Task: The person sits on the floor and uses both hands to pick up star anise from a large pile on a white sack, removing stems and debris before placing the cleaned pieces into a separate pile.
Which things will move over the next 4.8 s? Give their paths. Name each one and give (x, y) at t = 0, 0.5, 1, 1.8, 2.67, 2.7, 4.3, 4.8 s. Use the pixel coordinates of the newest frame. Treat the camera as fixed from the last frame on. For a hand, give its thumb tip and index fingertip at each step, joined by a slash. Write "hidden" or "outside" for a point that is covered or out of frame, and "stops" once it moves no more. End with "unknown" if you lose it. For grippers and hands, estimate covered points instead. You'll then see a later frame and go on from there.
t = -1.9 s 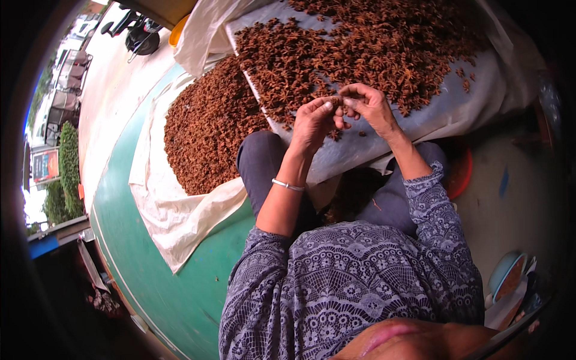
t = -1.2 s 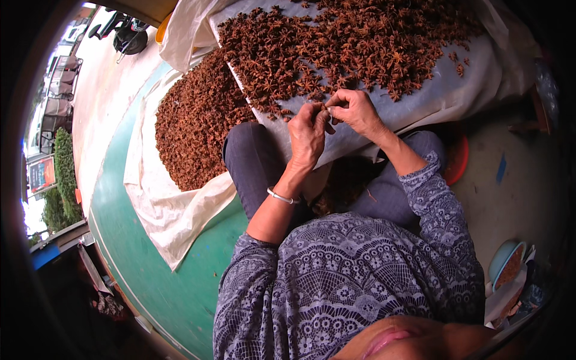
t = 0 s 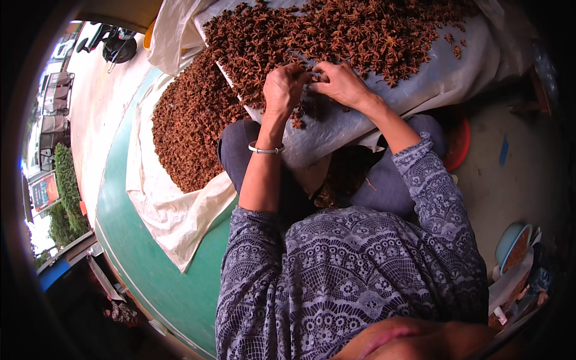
left hand: (305, 74)/(303, 76) (320, 113)/(322, 110) (301, 66)/(295, 70) (305, 70)/(303, 68) (290, 63)/(292, 64) (291, 61)/(293, 62) (293, 93)/(293, 79) (282, 89)/(286, 80)
right hand: (313, 82)/(318, 76) (329, 46)/(336, 32) (302, 62)/(311, 63) (306, 69)/(301, 61) (296, 62)/(293, 48) (296, 62)/(293, 50) (335, 100)/(324, 92) (321, 88)/(316, 84)

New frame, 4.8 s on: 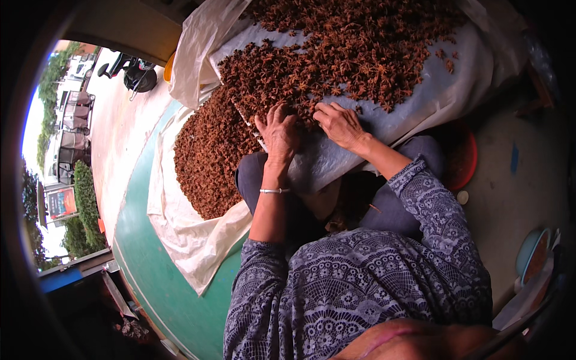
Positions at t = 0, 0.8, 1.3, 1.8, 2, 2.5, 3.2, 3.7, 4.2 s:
left hand: (291, 123)/(294, 113) (305, 77)/(307, 80) (308, 116)/(310, 114) (316, 127)/(317, 131) (322, 139)/(325, 135) (284, 86)/(283, 88) (303, 92)/(305, 95) (308, 125)/(305, 127) (321, 119)/(315, 121)
right hand: (326, 120)/(321, 116) (326, 88)/(329, 96) (323, 87)/(325, 78) (325, 85)/(320, 77) (335, 76)/(335, 57) (342, 105)/(340, 95) (317, 102)/(321, 101) (319, 112)/(331, 122) (333, 78)/(337, 67)

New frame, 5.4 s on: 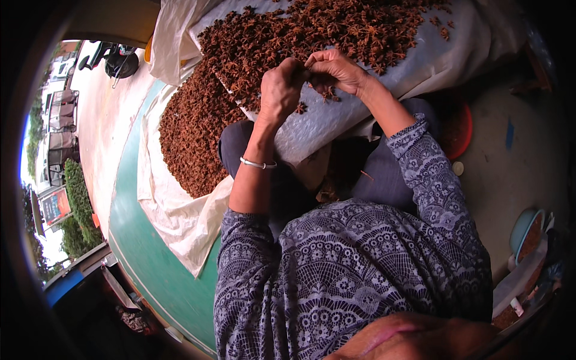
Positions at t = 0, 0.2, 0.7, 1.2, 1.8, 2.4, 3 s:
brown star anise pod: (305, 69) (305, 81) hidden hidden hidden hidden hidden
brown star anise pod: hidden hidden hidden hidden hidden (340, 73) (316, 81)
left hand: (307, 71)/(301, 72) (309, 84)/(304, 87) (338, 155)/(338, 149) (312, 88)/(310, 87) (311, 97)/(308, 94) (330, 106)/(326, 98) (320, 87)/(319, 89)
right hand: (307, 66)/(307, 70) (310, 82)/(309, 81) (321, 71)/(319, 75) (333, 93)/(327, 86) (334, 55)/(331, 54) (344, 77)/(338, 71) (314, 75)/(319, 76)

